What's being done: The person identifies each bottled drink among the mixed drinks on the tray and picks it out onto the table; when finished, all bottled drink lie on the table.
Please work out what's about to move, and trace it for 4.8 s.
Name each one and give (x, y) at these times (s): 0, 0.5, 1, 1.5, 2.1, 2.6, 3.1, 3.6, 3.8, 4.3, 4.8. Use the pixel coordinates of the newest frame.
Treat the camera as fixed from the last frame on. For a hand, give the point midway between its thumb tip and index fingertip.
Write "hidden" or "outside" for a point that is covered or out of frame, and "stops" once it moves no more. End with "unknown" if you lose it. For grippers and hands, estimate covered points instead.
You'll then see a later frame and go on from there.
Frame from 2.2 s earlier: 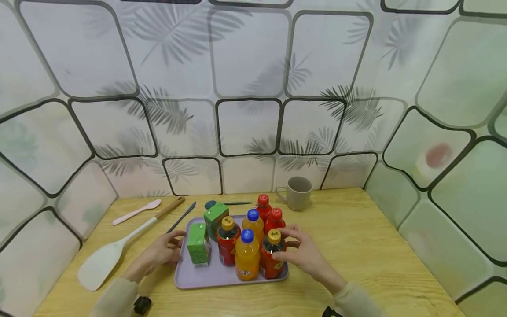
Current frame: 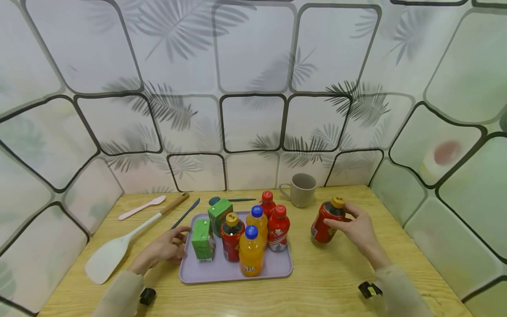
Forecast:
dark tea bottle with yellow cap and red label: (328, 221) (340, 212) (349, 207) (355, 207) stops
right hand: (329, 211) (342, 201) (351, 196) (358, 194) (360, 194) (363, 192) (349, 199) (312, 209) (302, 209) (280, 219) (276, 220)

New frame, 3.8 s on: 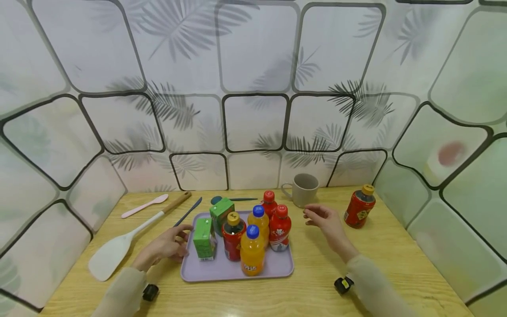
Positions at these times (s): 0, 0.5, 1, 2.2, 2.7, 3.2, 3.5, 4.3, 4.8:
red bottle with red cap and white markings: (280, 228) (280, 228) (281, 228) (313, 221) (331, 220) (352, 220) (362, 221) (373, 222) (374, 222)
right hand: (304, 209) (282, 219) (278, 220) (311, 213) (332, 210) (357, 209) (365, 210) (376, 212) (376, 211)

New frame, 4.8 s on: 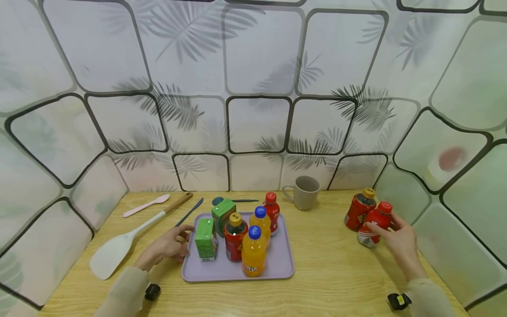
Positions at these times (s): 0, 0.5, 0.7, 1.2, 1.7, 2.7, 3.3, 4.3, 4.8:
red bottle with red cap and white markings: (272, 212) (272, 212) (272, 212) (272, 212) (272, 212) (272, 212) (272, 212) (274, 212) (283, 212)
right hand: (377, 214) (385, 209) (386, 209) (387, 209) (359, 212) (298, 218) (278, 209) (272, 207) (283, 205)

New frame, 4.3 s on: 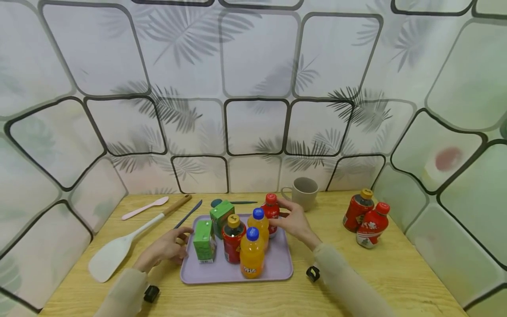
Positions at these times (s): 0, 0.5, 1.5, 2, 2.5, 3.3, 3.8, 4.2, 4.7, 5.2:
red bottle with red cap and white markings: (272, 213) (281, 213) (314, 215) (330, 212) (335, 211) (337, 209) stops
right hand: (270, 208) (282, 206) (318, 204) (333, 201) (338, 202) (339, 197) (343, 197) (343, 197) stops

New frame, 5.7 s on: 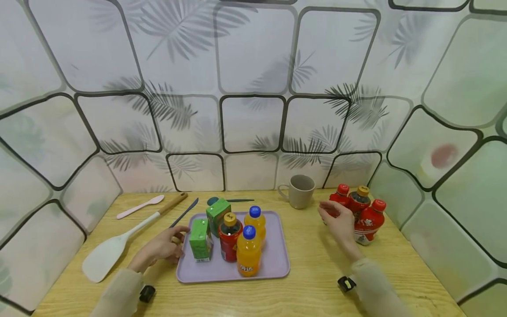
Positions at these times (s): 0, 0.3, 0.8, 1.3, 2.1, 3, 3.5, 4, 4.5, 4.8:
orange soda bottle with blue cap: (257, 224) (257, 224) (257, 224) (257, 224) (257, 223) (268, 227) (280, 227) (300, 226) (319, 226) (330, 225)
right hand: (319, 204) (303, 212) (282, 220) (267, 223) (255, 219) (268, 214) (283, 213) (303, 211) (321, 212) (332, 212)

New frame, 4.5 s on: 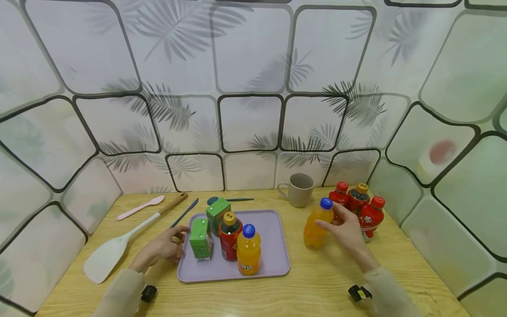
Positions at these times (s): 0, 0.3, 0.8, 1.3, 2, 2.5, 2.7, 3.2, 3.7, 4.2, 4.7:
orange soda bottle with blue cap: (318, 224) (329, 223) (337, 222) (343, 222) stops
right hand: (320, 210) (332, 210) (340, 208) (344, 208) (350, 207) (351, 205) (352, 205) (352, 205) (354, 201) (334, 204) (295, 220)

